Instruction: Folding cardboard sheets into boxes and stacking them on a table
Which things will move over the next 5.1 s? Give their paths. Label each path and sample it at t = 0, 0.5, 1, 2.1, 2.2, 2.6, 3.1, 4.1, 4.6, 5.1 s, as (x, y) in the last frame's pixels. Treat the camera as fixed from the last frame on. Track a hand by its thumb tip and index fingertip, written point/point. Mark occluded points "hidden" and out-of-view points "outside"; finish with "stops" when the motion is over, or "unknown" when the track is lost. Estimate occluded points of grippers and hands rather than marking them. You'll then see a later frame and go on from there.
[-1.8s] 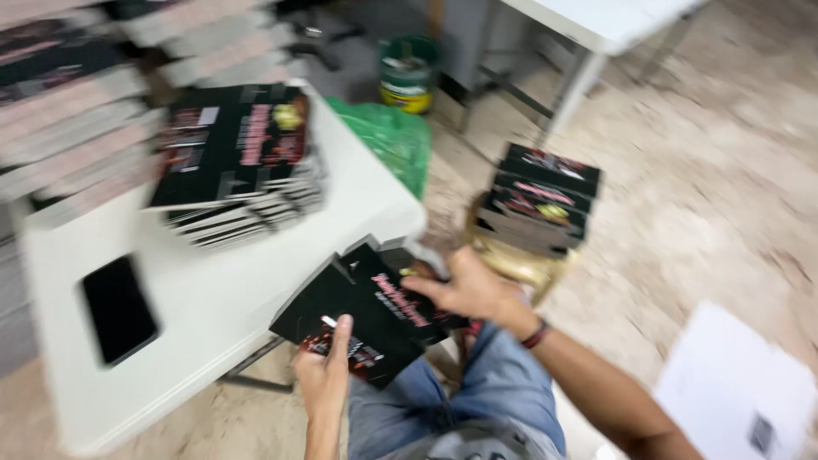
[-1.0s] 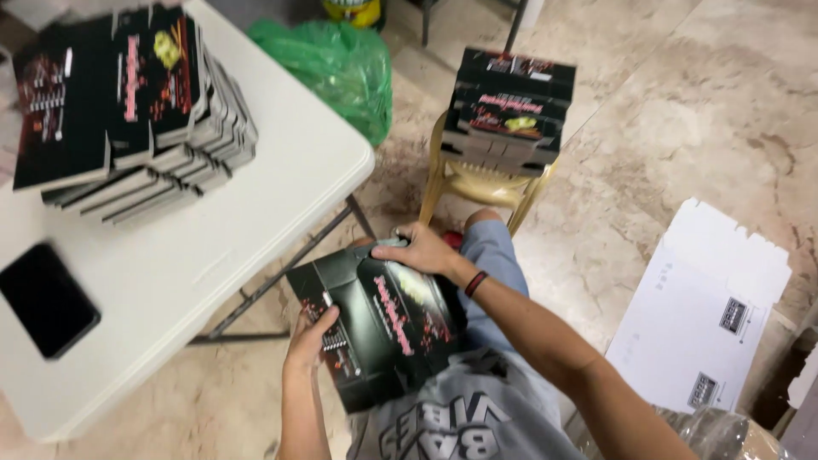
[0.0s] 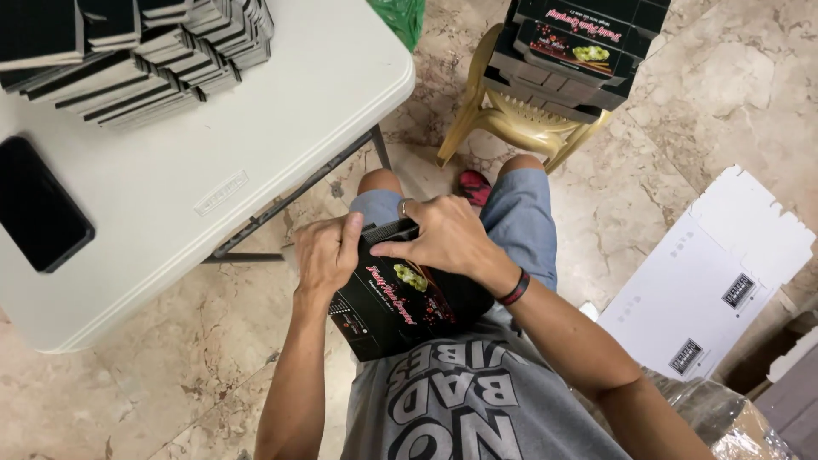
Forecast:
bundle of flat black printed box sheets: (399, 294) (378, 295) (390, 296) stops
left hand: (357, 218)/(349, 251) (300, 243)/(357, 226) (326, 226)/(337, 258) (298, 232)/(316, 266) (296, 232)/(314, 265) (301, 232)/(319, 264) (305, 234)/(323, 265) stops
right hand: (376, 259)/(411, 229) (353, 263)/(385, 226) (364, 277)/(389, 238) (438, 286)/(422, 273) (439, 264)/(416, 221) (434, 285)/(415, 250) (431, 264)/(413, 257) (424, 288)/(406, 260) (424, 255)/(403, 247) (421, 287)/(402, 249)

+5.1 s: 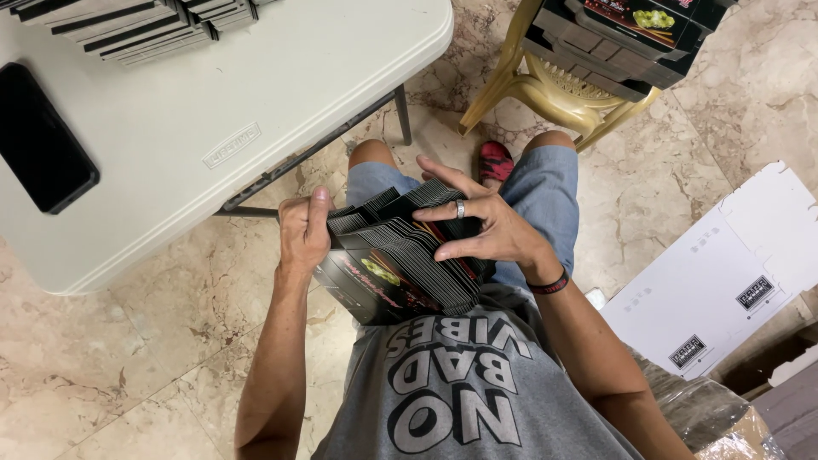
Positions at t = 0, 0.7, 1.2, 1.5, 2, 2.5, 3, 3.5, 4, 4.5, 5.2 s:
bundle of flat black printed box sheets: (399, 259) (397, 260) (395, 261) (396, 259) (397, 261) (397, 258) (394, 259) (392, 261) (392, 260) (390, 272) (417, 218)
left hand: (316, 194)/(329, 227) (320, 192)/(329, 224) (322, 190)/(332, 227) (321, 190)/(326, 229) (323, 191)/(331, 228) (327, 186)/(330, 229) (327, 189)/(333, 224) (316, 186)/(341, 210) (348, 244)/(338, 196) (344, 261)/(344, 202) (376, 217)/(361, 201)
right hand: (433, 258)/(417, 216) (429, 263)/(416, 211) (427, 231)/(406, 221) (421, 265)/(409, 216) (423, 237)/(412, 202) (415, 263)/(404, 216) (415, 239)/(402, 214) (415, 270)/(404, 217) (495, 260)/(459, 244) (421, 275)/(417, 244) (474, 215)/(475, 201)

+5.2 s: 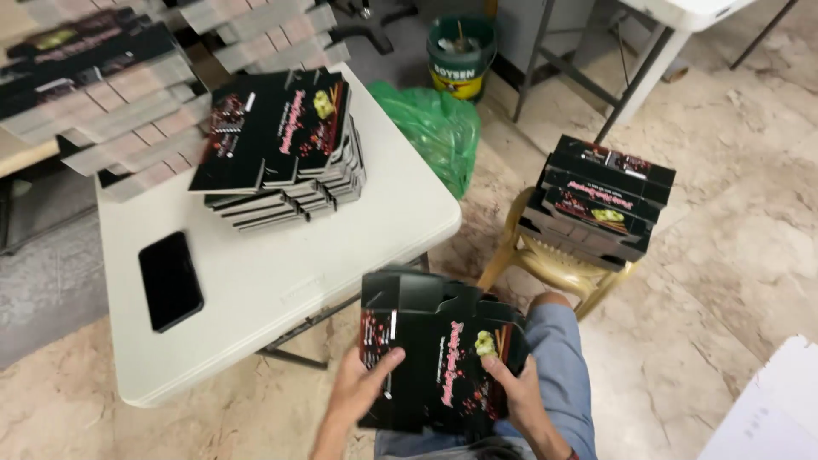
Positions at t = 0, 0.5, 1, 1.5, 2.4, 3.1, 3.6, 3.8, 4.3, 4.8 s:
bundle of flat black printed box sheets: (437, 358) (341, 198) (299, 181) (304, 188) (608, 176) stops
bundle of flat black printed box sheets: (272, 130) (272, 130) (272, 130) (272, 130) (272, 130) (272, 130) (272, 130) (272, 130) (282, 116) (285, 120)
left hand: (404, 349)/(391, 339) (323, 210)/(329, 171) (236, 190)/(175, 160) (248, 227)/(220, 217) (563, 147)/(560, 134) (603, 135)/(595, 110) (654, 147)/(642, 119) (620, 123)/(612, 97) (259, 118)/(230, 132) (253, 122)/(226, 113)
right hand: (486, 357)/(487, 347) (398, 192)/(431, 114) (374, 166)/(384, 113) (397, 165)/(393, 143) (680, 180)/(681, 176) (694, 203)/(675, 217) (576, 239)/(575, 252) (554, 296)/(557, 279) (464, 199)/(462, 196) (337, 114)/(355, 103)

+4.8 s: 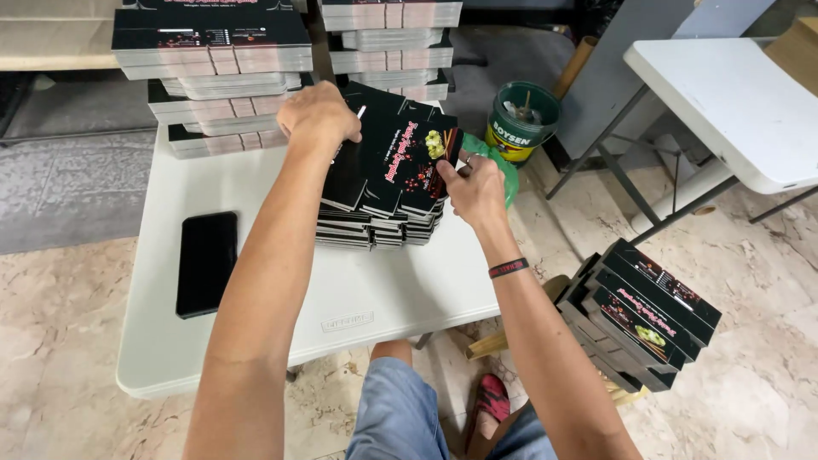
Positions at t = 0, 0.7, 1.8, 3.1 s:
bundle of flat black printed box sheets: (386, 151) (390, 150) (538, 394) (452, 408)
left hand: (352, 140)/(326, 120) (341, 135)/(321, 111) (523, 379)/(483, 365) (388, 393)/(396, 366)
right hand: (444, 167)/(461, 159) (447, 164)/(462, 159) (627, 413)/(635, 444) outside

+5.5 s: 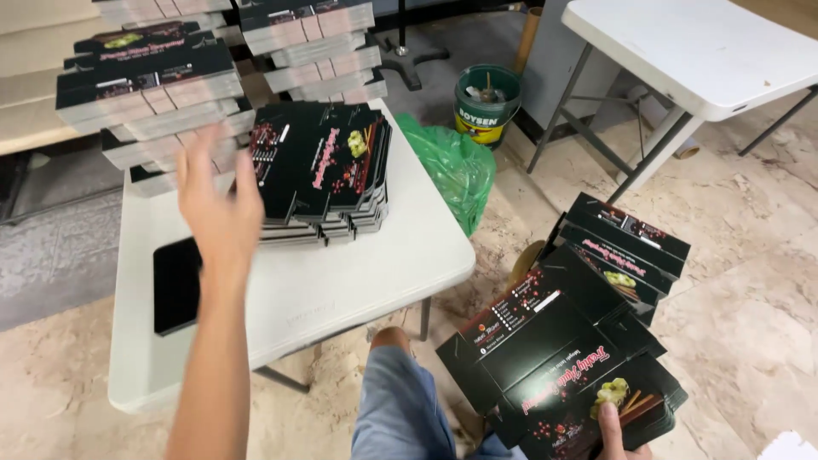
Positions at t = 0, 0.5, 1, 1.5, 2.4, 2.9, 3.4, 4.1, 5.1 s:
bundle of flat black printed box sheets: (562, 364) (378, 237) (370, 226) (479, 237) (615, 258) (616, 256) (615, 257) (612, 249) (612, 249)
left hand: (242, 149)/(221, 124) (319, 270)/(309, 252) (319, 270)/(299, 248) (419, 285)/(400, 264) (542, 254)/(545, 236) (548, 246)/(552, 251) (556, 242)/(554, 241) (383, 266)/(377, 206) (285, 181)/(256, 172)
right hand: (638, 432)/(649, 429) (478, 256)/(512, 214) (454, 229)/(468, 199) (564, 275)/(583, 257) (674, 298)/(680, 300) (660, 308)/(666, 304) (656, 305)/(661, 302) (479, 281)/(470, 273) (343, 135)/(378, 132)

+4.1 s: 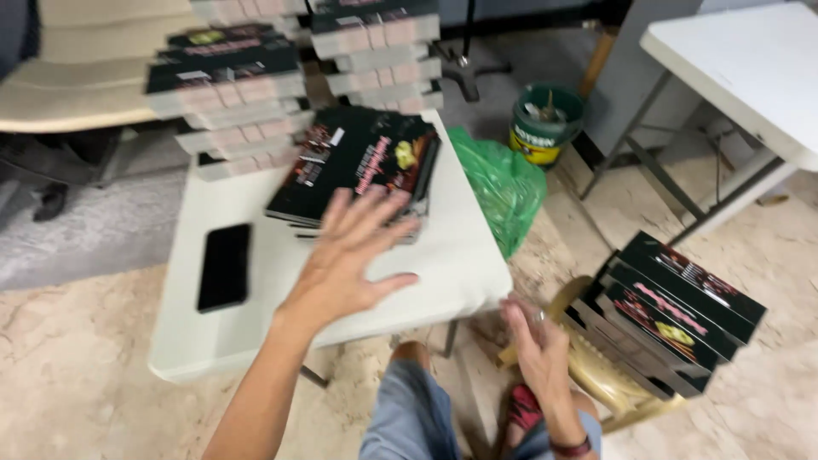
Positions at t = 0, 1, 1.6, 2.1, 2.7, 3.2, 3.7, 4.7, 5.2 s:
bundle of flat black printed box sheets: (355, 164) (371, 150) (367, 138) (335, 234) (342, 227) (383, 245) (371, 256) (392, 251) (381, 262)
left hand: (414, 282)/(417, 221) (331, 182)/(306, 170) (316, 183)/(292, 161) (283, 254)/(266, 217) (314, 265)/(292, 264) (340, 280)/(317, 249) (314, 250)/(254, 180) (340, 253)/(315, 230) (313, 187)/(341, 234)
right hand: (513, 312)/(504, 300) (394, 143)/(429, 143) (378, 124)/(396, 122) (354, 222)/(344, 190) (410, 242)/(444, 196) (488, 206)/(481, 205) (367, 237)/(395, 201) (378, 238)/(403, 204) (364, 286)/(395, 242)

